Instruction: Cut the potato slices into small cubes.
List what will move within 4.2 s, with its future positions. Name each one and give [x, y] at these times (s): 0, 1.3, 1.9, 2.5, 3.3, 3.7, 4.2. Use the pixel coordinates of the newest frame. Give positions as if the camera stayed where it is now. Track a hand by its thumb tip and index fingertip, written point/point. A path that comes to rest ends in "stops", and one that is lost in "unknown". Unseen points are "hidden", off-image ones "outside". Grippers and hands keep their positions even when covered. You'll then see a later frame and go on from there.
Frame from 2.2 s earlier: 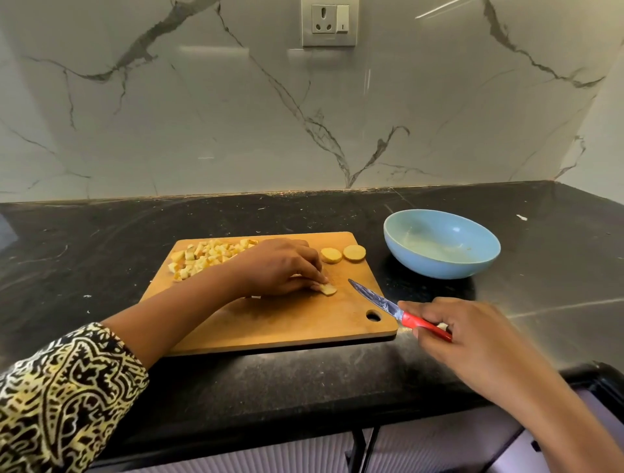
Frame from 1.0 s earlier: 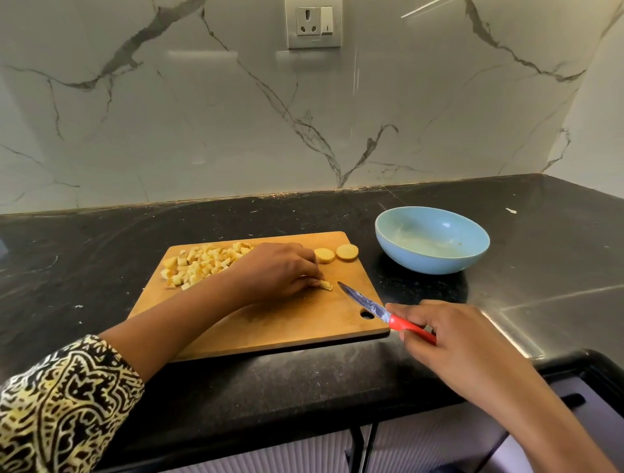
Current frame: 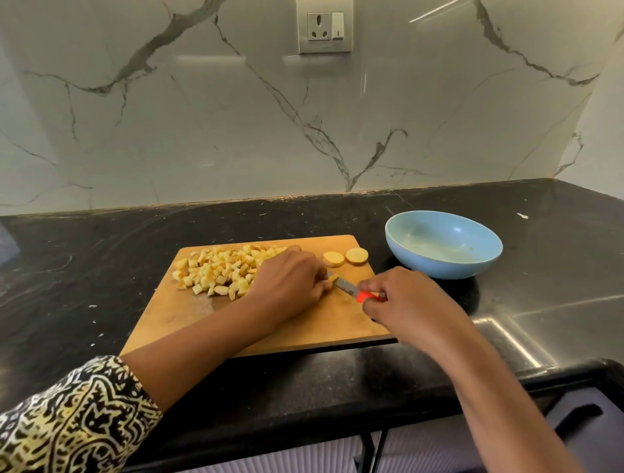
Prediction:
red-handled knife: [358, 294] [379, 309] [354, 303] [359, 308] [273, 281] [276, 278] [291, 264]
left hand: [336, 274]/[330, 269] [327, 280]/[332, 272] [327, 278]/[327, 270] [281, 248]/[284, 238] [227, 251]/[235, 234] [242, 260]/[248, 243] [248, 267]/[259, 231]
right hand: [360, 292]/[346, 282] [382, 305]/[356, 287] [351, 305]/[340, 292] [358, 308]/[350, 294] [277, 278]/[256, 241] [278, 291]/[266, 262] [317, 291]/[286, 264]

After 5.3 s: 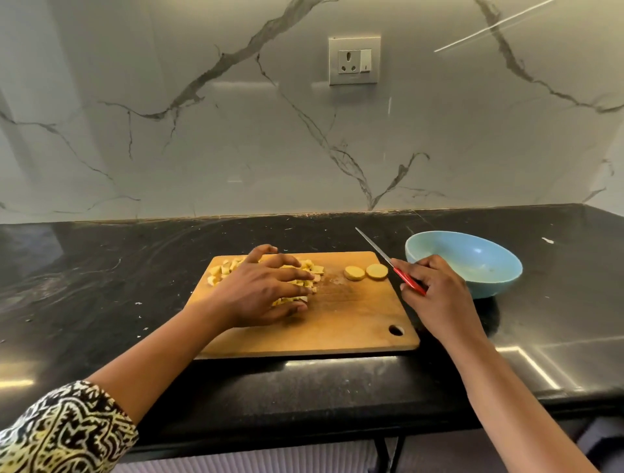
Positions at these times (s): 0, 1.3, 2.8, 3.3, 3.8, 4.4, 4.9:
red-handled knife: [395, 267] [386, 307] [386, 306] [373, 306] [401, 308] [375, 325] [395, 325]
round potato slice: [354, 272] [342, 302] [341, 304] [342, 304] [344, 305] [343, 303] [347, 310]
left hand: [304, 303]/[311, 295] [332, 311]/[340, 302] [331, 322]/[342, 303] [332, 324]/[342, 304] [330, 322]/[343, 299] [331, 320]/[347, 300] [326, 318]/[342, 300]
right hand: [401, 285]/[393, 254] [390, 310]/[377, 285] [397, 305]/[368, 291] [382, 310]/[359, 296] [410, 311]/[382, 299] [376, 324]/[353, 298] [400, 328]/[374, 304]

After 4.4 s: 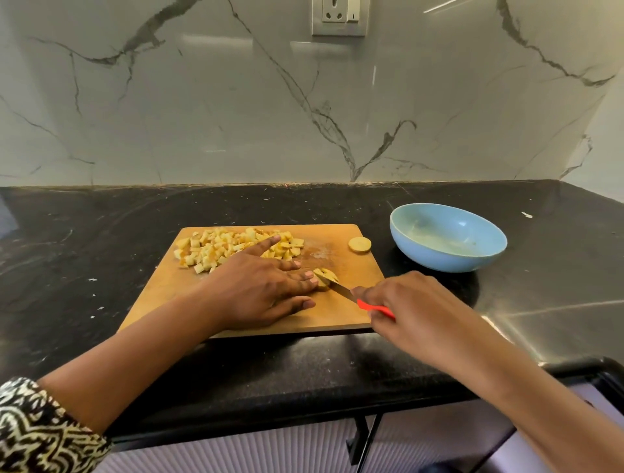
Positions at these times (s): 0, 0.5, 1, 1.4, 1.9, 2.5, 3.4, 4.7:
red-handled knife: [358, 301] [380, 301] [345, 297] [363, 322] [346, 310] [430, 324] [417, 325] [385, 300]
round potato slice: [324, 278] [328, 285] [327, 279] [331, 286] [333, 283] [335, 285] [326, 278] [330, 273]
left hand: [311, 296]/[328, 275] [306, 294]/[323, 275] [307, 297]/[323, 278] [308, 300]/[324, 283] [317, 290]/[327, 272] [319, 287]/[329, 275] [344, 291]/[354, 274] [321, 263]/[315, 253]
right hand: [359, 300]/[335, 273] [385, 304]/[358, 279] [347, 299]/[326, 267] [369, 321]/[342, 285] [346, 308]/[330, 274] [439, 329]/[410, 296] [419, 332]/[402, 295] [388, 302]/[371, 280]

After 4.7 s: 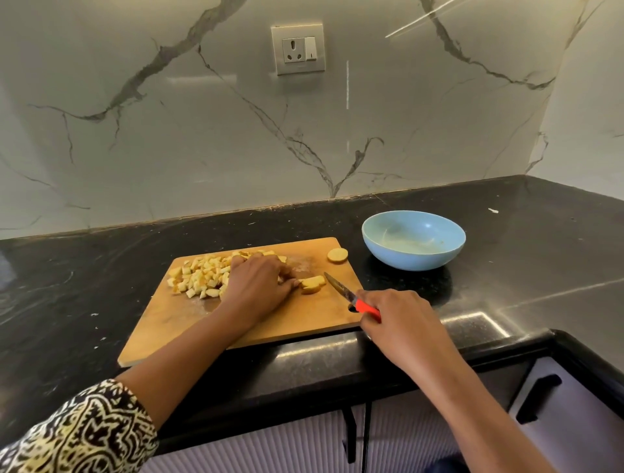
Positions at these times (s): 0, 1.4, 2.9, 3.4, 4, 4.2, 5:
red-handled knife: [356, 301] [344, 293] [324, 299] [347, 276] stops
round potato slice: [311, 284] [304, 283] [301, 285] [298, 282] hidden hidden hidden
left hand: [301, 276]/[296, 267] [304, 285]/[299, 268] [299, 281]/[291, 270] [316, 286]/[320, 277] [253, 255]/[263, 249] [304, 287]/[320, 267] [225, 260]/[234, 251]
right hand: [358, 303]/[343, 285] [344, 296]/[333, 269] [329, 303]/[315, 278] [351, 286]/[344, 261] [348, 283]/[343, 262] stops

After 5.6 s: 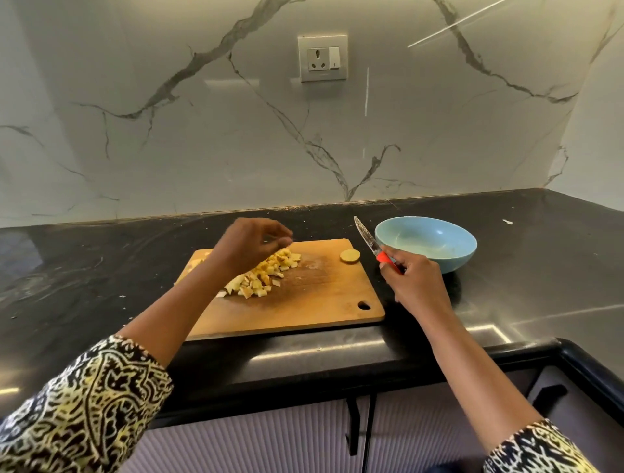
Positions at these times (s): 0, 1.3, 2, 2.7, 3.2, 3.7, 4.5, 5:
red-handled knife: [379, 254] [350, 274] [345, 284] [357, 271] [354, 278] [345, 280] [356, 282] [330, 283]
round potato slice: [350, 256] [316, 280] stops
left hand: [289, 241]/[290, 231] [313, 287]/[316, 276] [315, 292]/[323, 280] [289, 275]/[300, 252] [309, 288]/[319, 276] [322, 283]/[321, 280] [313, 285]/[319, 275] [315, 289]/[318, 282]
right hand: [381, 260]/[380, 243] [352, 278]/[348, 253] [349, 279]/[333, 264] [364, 270]/[346, 254] [360, 279]/[343, 264] [344, 278]/[334, 267] [364, 279]/[342, 264] [339, 290]/[330, 286]

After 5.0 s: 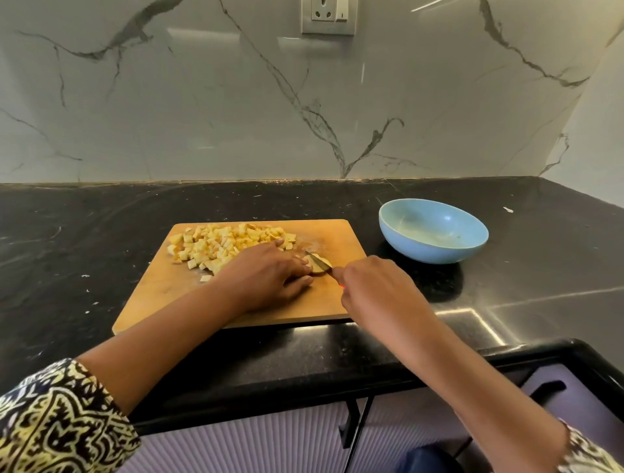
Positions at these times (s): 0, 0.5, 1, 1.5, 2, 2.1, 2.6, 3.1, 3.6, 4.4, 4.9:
red-handled knife: [332, 271] [349, 281] [330, 275] [349, 298] [344, 285] [345, 280] [324, 289] [316, 293] [354, 267] [368, 257] [342, 295]
round potato slice: [318, 263] [313, 264] [308, 263] [324, 270] [322, 265] [323, 266] [333, 268] stops
left hand: [314, 277]/[316, 267] [304, 276]/[311, 261] [300, 273]/[313, 261] [307, 269]/[314, 258] [307, 263]/[312, 253] [308, 262]/[310, 254] [298, 264]/[296, 257] [289, 264]/[288, 256] [298, 263]/[304, 244] [321, 257]/[325, 250] [297, 264]/[296, 255]
right hand: [343, 280]/[331, 274] [353, 279]/[336, 259] [332, 274]/[320, 262] [352, 298]/[332, 275] [348, 285]/[335, 271] [347, 280]/[336, 268] [326, 287]/[312, 263] [320, 289]/[304, 264] [356, 273]/[348, 244] [368, 266]/[368, 236] [345, 289]/[329, 261]

